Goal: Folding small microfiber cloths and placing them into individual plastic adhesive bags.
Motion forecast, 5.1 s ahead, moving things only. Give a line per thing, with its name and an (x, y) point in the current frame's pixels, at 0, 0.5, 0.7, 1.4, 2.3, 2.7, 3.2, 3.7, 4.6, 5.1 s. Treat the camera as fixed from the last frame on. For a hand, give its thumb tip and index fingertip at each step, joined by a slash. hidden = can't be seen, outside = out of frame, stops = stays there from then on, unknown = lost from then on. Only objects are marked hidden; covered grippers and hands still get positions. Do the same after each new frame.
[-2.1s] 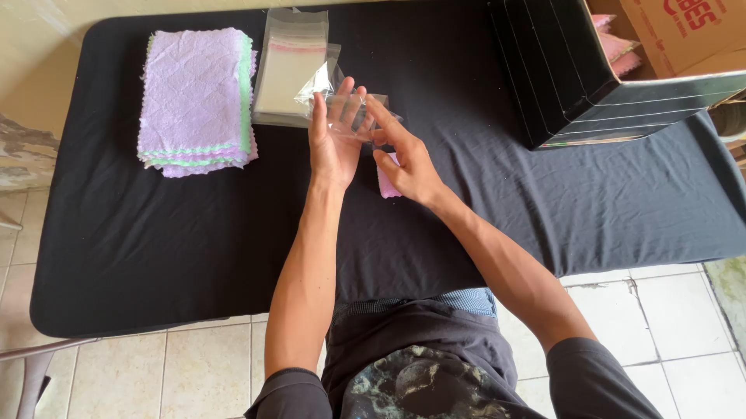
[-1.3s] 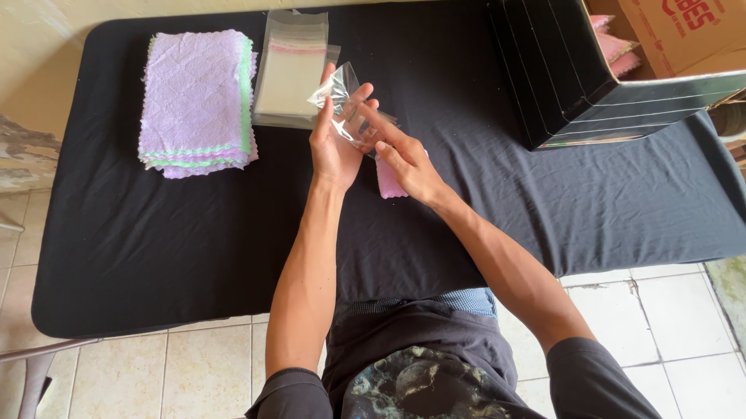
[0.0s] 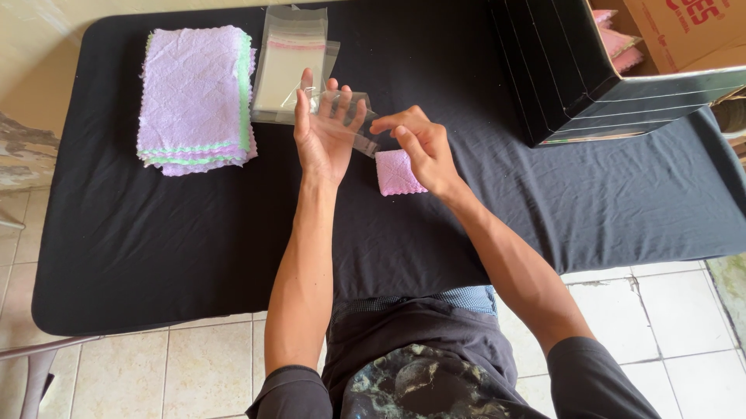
small folded pink cloth: (400, 172) (400, 172) (400, 172) (404, 172) (407, 143) (384, 150) (379, 146) (385, 140) stops
clear plastic adhesive bag: (342, 116) (336, 123) (332, 120) (337, 117) (336, 115) (339, 117) (349, 104) (361, 89) (369, 92) (370, 88)
left hand: (297, 89)/(309, 71) (276, 98)/(307, 76) (274, 99)/(304, 75) (270, 99)/(299, 72) (270, 97)/(297, 70) (282, 96)/(306, 65) (303, 98)/(316, 62) (367, 106)/(343, 64) (384, 114)/(360, 65) (381, 109)/(360, 81)
right hand: (397, 130)/(370, 127) (365, 166)/(345, 157) (381, 147)/(360, 138) (412, 166)/(413, 154) (412, 145)/(409, 132) (390, 146)/(387, 116) (383, 141)/(380, 133) (385, 135)/(398, 109) (397, 121)/(400, 124) (394, 122)/(400, 124)

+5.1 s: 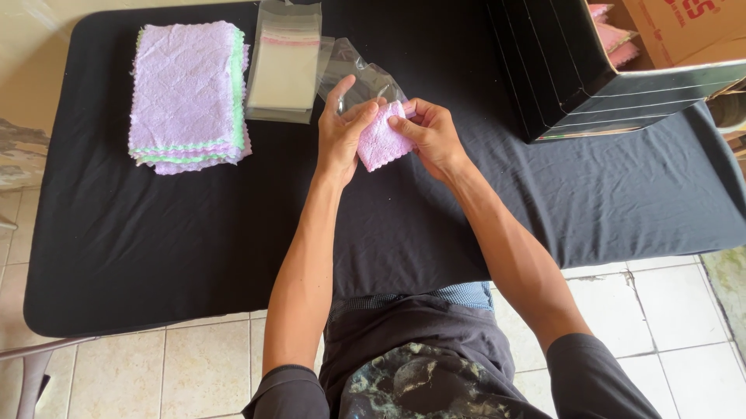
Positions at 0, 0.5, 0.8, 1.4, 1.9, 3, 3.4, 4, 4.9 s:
small folded pink cloth: (384, 136) (388, 131) (387, 128) (390, 117) (391, 126) (383, 121) (386, 118) (363, 113) (346, 126)
clear plastic adhesive bag: (365, 84) (365, 86) (361, 92) (363, 92) (358, 106) (358, 68) (354, 76) (347, 84) (330, 101)
left hand: (376, 106)/(355, 77) (385, 116)/(370, 82) (391, 119)/(367, 81) (382, 109)/(368, 79) (342, 93)/(301, 58) (350, 102)/(367, 61) (373, 106)/(367, 71) (329, 92)/(348, 78) (294, 100)/(323, 79)
right hand: (390, 119)/(395, 121) (399, 105)/(406, 117) (400, 106)/(407, 101) (399, 108)/(402, 98) (399, 115)/(404, 113) (400, 110)/(402, 111) (399, 106)/(399, 104) (381, 129)/(369, 125) (364, 153)/(353, 138)

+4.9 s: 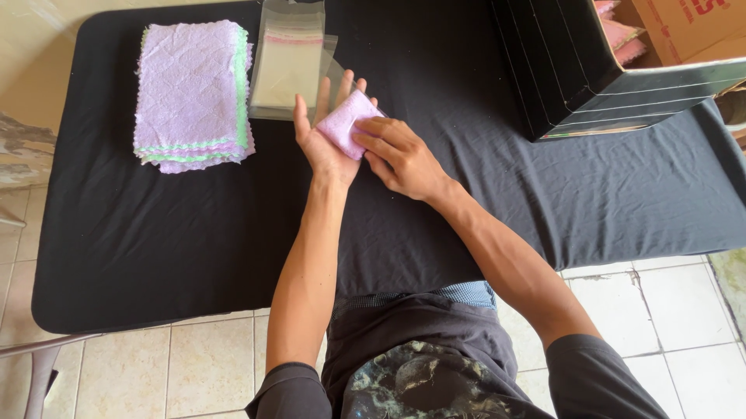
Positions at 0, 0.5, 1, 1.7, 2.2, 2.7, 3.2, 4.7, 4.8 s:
small folded pink cloth: (349, 123) (340, 119) (340, 119) (345, 120) (353, 113) (349, 119) (359, 113) stops
clear plastic adhesive bag: (333, 99) (325, 99) (326, 100) (332, 99) (340, 90) (336, 97) (352, 100) (361, 111) (362, 112)
left hand: (297, 98)/(326, 77) (290, 94)/(314, 67) (289, 95)/(311, 67) (300, 94)/(332, 65) (325, 96)/(355, 71) (302, 92)/(340, 65) (329, 95)/(361, 70) (334, 92)/(362, 68) (339, 94)/(365, 71)
right hand: (367, 151)/(356, 136) (358, 159)/(348, 127) (358, 158)/(346, 124) (355, 167)/(343, 120) (364, 157)/(351, 109) (358, 163)/(343, 119) (364, 158)/(349, 113) stops

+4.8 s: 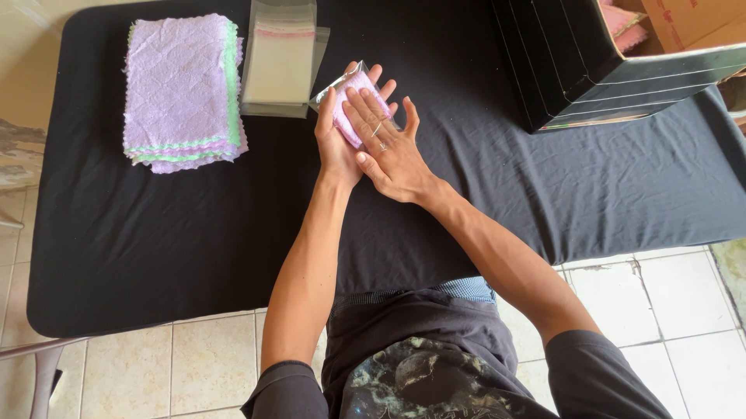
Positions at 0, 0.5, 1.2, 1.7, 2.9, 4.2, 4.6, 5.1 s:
small folded pink cloth: (354, 107) (339, 102) (344, 98) (343, 98) (325, 94) (376, 78) (382, 89) (387, 97)
clear plastic adhesive bag: (356, 107) (344, 106) (350, 106) (349, 106) (338, 102) (379, 53) (382, 61) (388, 66)
left hand: (331, 89)/(357, 64) (306, 85)/(335, 60) (336, 88)/(345, 61) (335, 88)/(347, 61) (290, 77)/(309, 66) (381, 100)/(378, 82) (372, 95)/(371, 96) (370, 92)/(370, 78)
right hand: (357, 153)/(344, 106) (351, 163)/(337, 115) (354, 156)/(341, 111) (354, 155)/(343, 111) (402, 150)/(369, 123) (405, 98)/(399, 83) (406, 88)/(405, 90) (413, 85)/(406, 91)

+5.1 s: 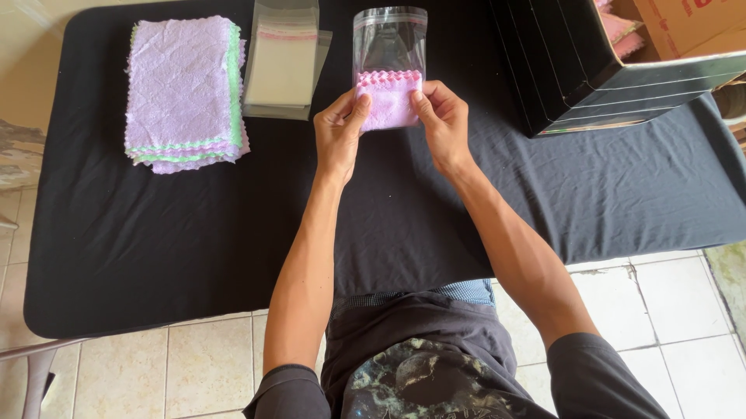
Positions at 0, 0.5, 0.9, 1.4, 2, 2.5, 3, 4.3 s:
small folded pink cloth: (388, 100) (386, 111) (390, 120) (388, 123) (395, 134) (394, 84) (396, 111) (374, 129)
clear plastic adhesive bag: (389, 70) (384, 81) (388, 92) (388, 102) (395, 132) (393, 78) (396, 111) (374, 129)
left hand: (371, 95)/(371, 81) (365, 92)/(366, 79) (368, 95)/(373, 86) (363, 100)/(365, 87) (355, 114)/(368, 115) (360, 101)/(366, 90) (382, 109)/(377, 76) (364, 98)/(356, 74)
right hand: (414, 89)/(407, 95) (413, 87)/(402, 92) (416, 88)/(409, 99) (411, 93)/(408, 86) (425, 103)/(412, 99) (418, 98)/(414, 93) (419, 90)/(412, 92) (386, 129)/(381, 123)

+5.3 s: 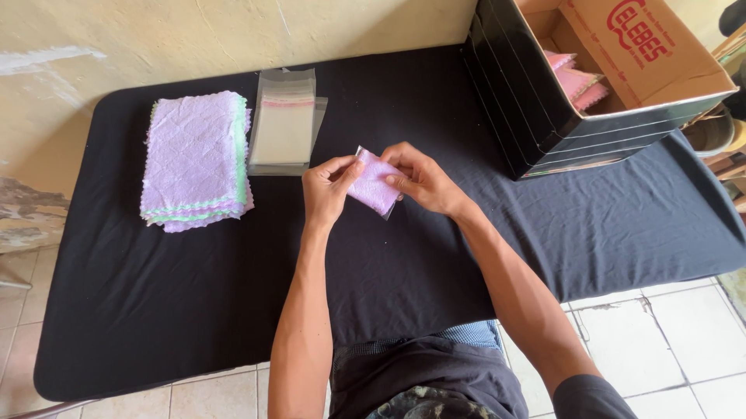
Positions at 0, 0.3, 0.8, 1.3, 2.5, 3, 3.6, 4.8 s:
small folded pink cloth: (374, 183) (371, 173) (536, 5) (582, 30) (566, 69) stops
clear plastic adhesive bag: (374, 183) (371, 173) (536, 5) (582, 30) (566, 69) stops
left hand: (365, 164)/(362, 158) (321, 150)/(344, 145) (344, 162)/(353, 160) (345, 166)/(354, 162) (345, 171)/(353, 164) (331, 166)/(340, 163) (341, 173)/(350, 170) (353, 172)/(356, 171)
right hand: (385, 177)/(377, 162) (391, 174)/(377, 168) (512, 58)/outside (588, 58)/(582, 28) (593, 20)/(578, 27) (445, 104)/(429, 102) (416, 156)/(403, 153) (255, 222)/(235, 209)

